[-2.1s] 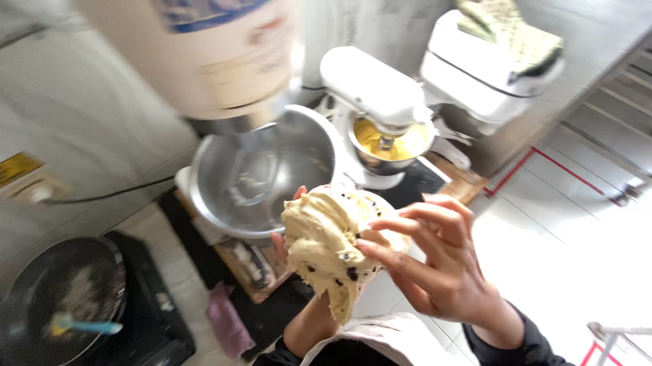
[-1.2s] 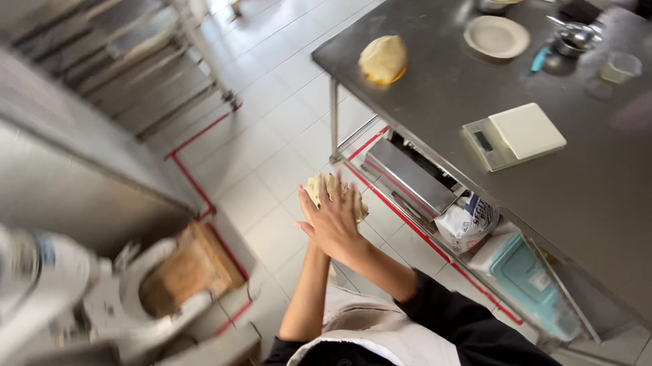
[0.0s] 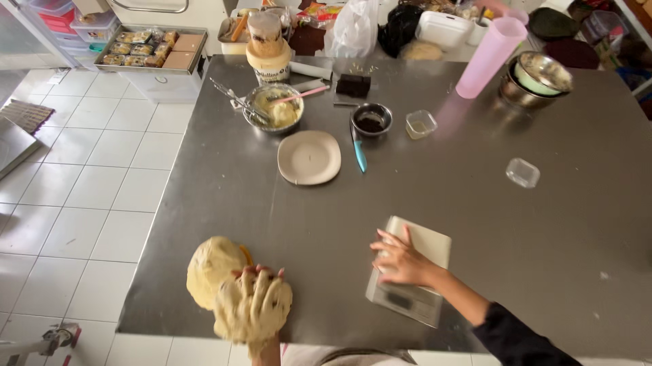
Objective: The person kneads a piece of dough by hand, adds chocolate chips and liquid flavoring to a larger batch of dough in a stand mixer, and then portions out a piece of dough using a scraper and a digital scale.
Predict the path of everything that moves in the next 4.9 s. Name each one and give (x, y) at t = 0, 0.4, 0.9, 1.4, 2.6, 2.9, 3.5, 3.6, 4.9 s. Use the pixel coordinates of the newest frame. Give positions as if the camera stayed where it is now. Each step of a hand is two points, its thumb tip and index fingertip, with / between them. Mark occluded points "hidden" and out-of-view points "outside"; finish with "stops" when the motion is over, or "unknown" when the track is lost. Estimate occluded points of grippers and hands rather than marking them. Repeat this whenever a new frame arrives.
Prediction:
chocolate chip dough: (253, 307) (241, 283) (249, 289) (214, 300) (310, 245) (317, 243) (323, 244) (337, 231) (312, 269)
white digital scale: (411, 270) (438, 262) stops
left hand: (241, 277)/(244, 271) (222, 253)/(230, 240) (223, 270)/(236, 253) (185, 285)/(207, 263) (348, 243)/(340, 208) (295, 195)/(315, 177) (295, 225)/(316, 214) (288, 217)/(313, 204) (312, 275)/(317, 253)
right hand: (379, 277)/(381, 267) (405, 133)/(417, 115) (389, 149)/(397, 145) (281, 245)/(292, 216) (391, 244)/(380, 221) (388, 246)/(388, 228) (350, 231)/(339, 221) (369, 218)/(339, 205) (332, 272)/(330, 254)

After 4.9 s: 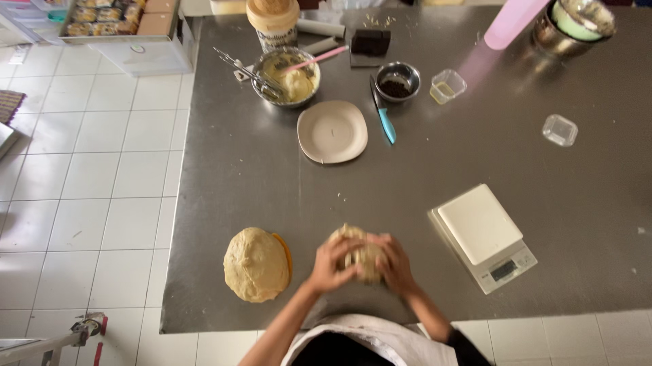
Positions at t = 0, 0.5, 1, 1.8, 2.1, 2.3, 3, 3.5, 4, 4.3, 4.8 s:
chocolate chip dough: (359, 254) (361, 229) (356, 199) (374, 243) (372, 249) (372, 239) (369, 216) (372, 200) (373, 237) (369, 283) (372, 236)
left hand: (362, 262)/(362, 238) (333, 225)/(336, 206) (360, 213)/(354, 188) (366, 240)/(363, 217) (369, 250)/(359, 224) (347, 228)/(341, 208) (374, 213)/(370, 188) (364, 176)/(366, 169) (365, 218)/(366, 206) (369, 284)/(365, 253) (340, 235)/(352, 217)
right hand: (378, 255)/(369, 235) (403, 235)/(389, 218) (359, 205)/(368, 178) (383, 235)/(380, 219) (384, 246)/(380, 221) (410, 228)/(406, 209) (378, 204)/(376, 185) (384, 168)/(371, 167) (384, 218)/(375, 207) (382, 286)/(377, 257) (412, 223)/(387, 211)

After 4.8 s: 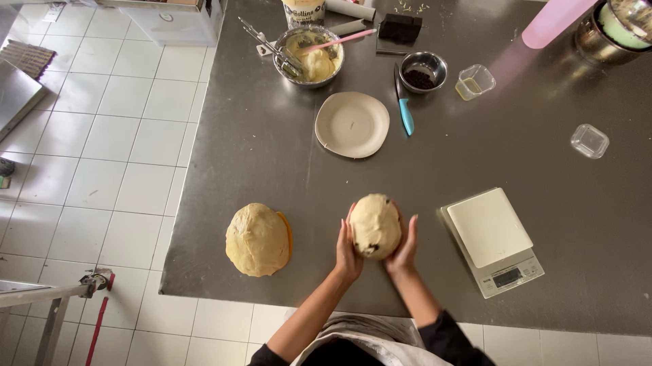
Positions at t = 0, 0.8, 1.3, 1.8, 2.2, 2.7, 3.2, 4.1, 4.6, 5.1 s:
chocolate chip dough: (374, 226) (377, 243) (378, 262) (384, 205) (384, 187) (390, 282) (393, 232) (382, 221) (388, 268) (389, 196)
left hand: (342, 220)/(356, 205) (377, 248)/(370, 216) (358, 255)/(352, 230) (365, 201)/(359, 185) (375, 167)/(378, 156) (398, 306)/(387, 259) (354, 231)/(375, 209) (373, 212)/(375, 194) (380, 273)/(377, 249) (364, 203)/(363, 183)
right hand: (416, 217)/(392, 202) (392, 235)/(383, 220) (417, 255)/(408, 233) (397, 195)/(394, 172) (398, 161)/(383, 155) (405, 286)/(397, 254) (429, 217)/(399, 204) (397, 197)/(378, 192) (415, 262)/(406, 231) (413, 175)/(386, 171)

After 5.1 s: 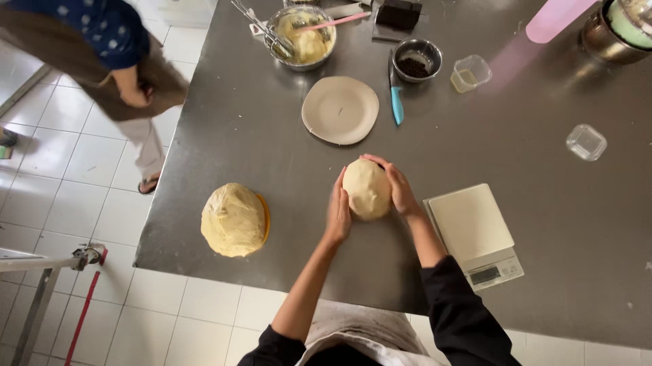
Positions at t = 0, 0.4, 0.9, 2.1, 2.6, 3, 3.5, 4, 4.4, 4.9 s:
chocolate chip dough: (367, 189) (361, 188) (367, 258) (364, 180) (369, 251) (367, 252) (365, 191) (368, 184) (374, 264) (376, 241)
left hand: (341, 195)/(343, 175) (344, 159)/(356, 154) (354, 256)/(355, 231) (351, 154)/(360, 149) (362, 250)/(361, 224) (344, 240)/(336, 214) (330, 186)/(331, 173) (354, 164)/(359, 156) (367, 260)/(368, 235) (334, 229)/(352, 209)
right hand: (392, 169)/(367, 164) (378, 156)/(360, 157) (384, 252)/(372, 235) (381, 157)/(366, 152) (381, 248)/(377, 222) (393, 246)/(396, 217) (395, 170)/(372, 159) (380, 158)/(367, 158) (386, 267)/(382, 236) (416, 232)/(395, 210)

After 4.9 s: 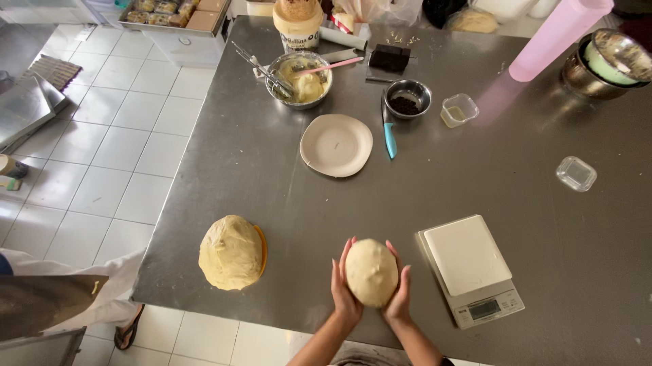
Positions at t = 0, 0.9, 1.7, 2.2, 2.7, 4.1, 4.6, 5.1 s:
chocolate chip dough: (371, 272) (369, 260) (364, 251) (429, 176) (408, 179) (415, 183) stops
plain yellow dough: (230, 252) (230, 252) (230, 252) (230, 252) (230, 252) (183, 253) (226, 248) (269, 248)
orange plastic dough scraper: (264, 248) (264, 248) (264, 248) (264, 248) hidden (243, 227) (263, 220) (263, 220)
left hand: (329, 260)/(347, 240) (351, 244)/(350, 226) (337, 241)/(342, 226) (408, 161)/(415, 152) (256, 224)/(255, 215) (168, 235)/(177, 214) (237, 232)/(242, 226) (273, 230)/(282, 225)
right hand: (410, 264)/(390, 242) (383, 246)/(375, 225) (386, 240)/(382, 223) (454, 172)/(453, 165) (407, 172)/(423, 161) (245, 240)/(252, 217) (303, 232)/(319, 214) (408, 110)/(410, 118)

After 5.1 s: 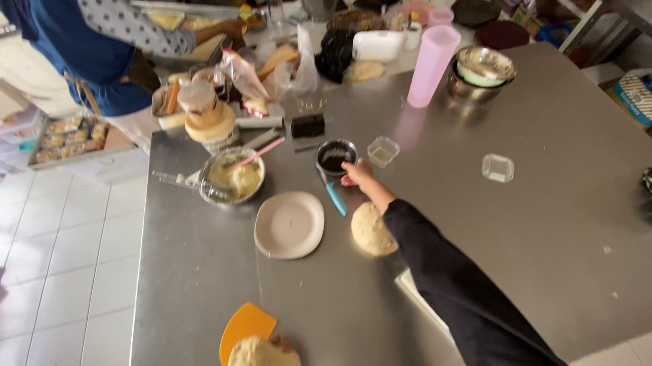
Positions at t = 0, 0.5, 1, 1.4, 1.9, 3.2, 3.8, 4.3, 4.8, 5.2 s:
plain yellow dough: (263, 354) (293, 323) outside outside hidden hidden hidden hidden hidden hidden
small steel chocolate chip bowl: (336, 158) (386, 205) outside outside hidden hidden outside (316, 362) hidden hidden
left hand: (261, 335)/(268, 324) (301, 295)/(312, 287) outside outside unknown
right hand: (343, 162)/(348, 167) (406, 216)/(404, 199) outside outside unknown

